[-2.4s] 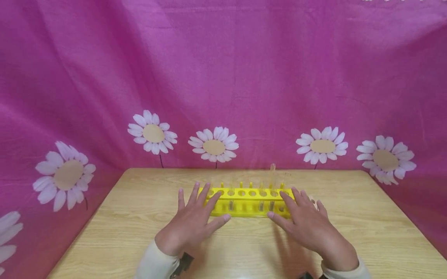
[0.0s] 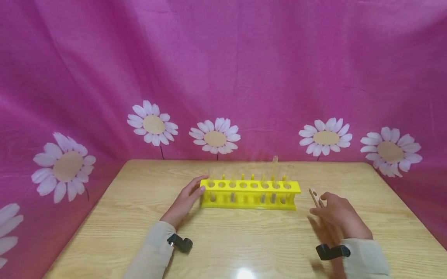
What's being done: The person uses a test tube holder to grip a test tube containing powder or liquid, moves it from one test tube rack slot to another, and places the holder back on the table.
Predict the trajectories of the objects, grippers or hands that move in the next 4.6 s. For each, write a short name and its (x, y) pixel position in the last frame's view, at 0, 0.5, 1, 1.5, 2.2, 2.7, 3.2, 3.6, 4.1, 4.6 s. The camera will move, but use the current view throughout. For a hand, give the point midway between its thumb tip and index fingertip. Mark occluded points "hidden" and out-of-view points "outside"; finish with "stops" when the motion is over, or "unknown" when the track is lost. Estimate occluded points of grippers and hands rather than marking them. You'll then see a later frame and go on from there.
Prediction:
wooden test tube holder: (318, 202) (319, 203) (318, 202) (318, 202) (318, 203) (317, 201) (319, 196) (319, 189) (323, 179) (317, 173)
right hand: (315, 203) (320, 209) (320, 210) (321, 210) (322, 210) (322, 211) (321, 204) (322, 196) (324, 185) (318, 176)

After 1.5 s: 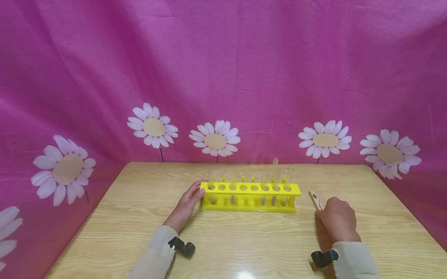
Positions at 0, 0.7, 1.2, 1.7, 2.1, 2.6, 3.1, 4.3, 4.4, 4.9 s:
wooden test tube holder: (318, 205) (318, 205) (317, 203) (318, 198) (319, 192) (322, 181) (317, 175) (274, 178) (271, 177) (261, 171)
right hand: (321, 212) (322, 212) (323, 213) (321, 206) (322, 198) (324, 187) (318, 178) (279, 184) (275, 184) (265, 182)

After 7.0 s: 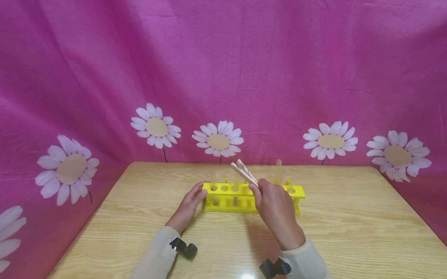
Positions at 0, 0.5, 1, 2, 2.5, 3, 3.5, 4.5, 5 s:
wooden test tube holder: (249, 177) (247, 179) (247, 183) (246, 189) (247, 190) (247, 190) (247, 188) (248, 182) (250, 179)
glass test tube with dark powder: (235, 187) (235, 187) (235, 187) (237, 187) (236, 187) (236, 187) (236, 187) (236, 179) (237, 176)
right hand: (255, 189) (254, 191) (253, 194) (253, 197) (253, 198) (253, 198) (253, 196) (254, 191) (256, 188)

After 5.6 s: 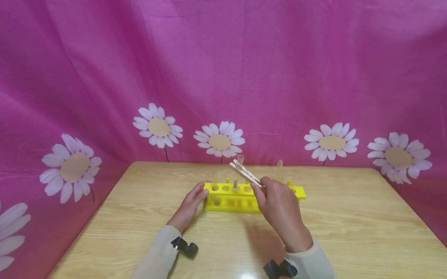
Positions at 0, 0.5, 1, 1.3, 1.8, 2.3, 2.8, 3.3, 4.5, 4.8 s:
wooden test tube holder: (250, 177) (245, 177) (240, 180) (239, 182) (238, 186) stops
glass test tube with dark powder: (237, 173) (233, 173) (229, 176) (228, 180) (227, 184) stops
right hand: (256, 186) (251, 187) (248, 190) (247, 192) (245, 195) stops

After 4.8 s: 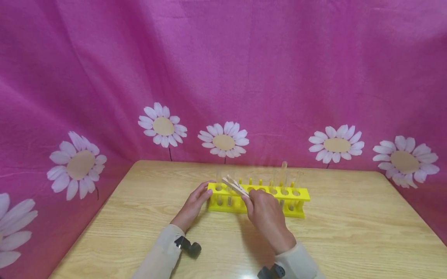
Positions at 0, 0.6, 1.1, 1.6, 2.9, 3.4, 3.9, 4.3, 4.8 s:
wooden test tube holder: (240, 189) (241, 183) (244, 179) (250, 176) (308, 175) (333, 177) (333, 187) (334, 195) (334, 202)
right hand: (248, 198) (249, 195) (251, 192) (257, 188) (310, 182) (335, 180) (338, 192) (338, 199) (337, 210)

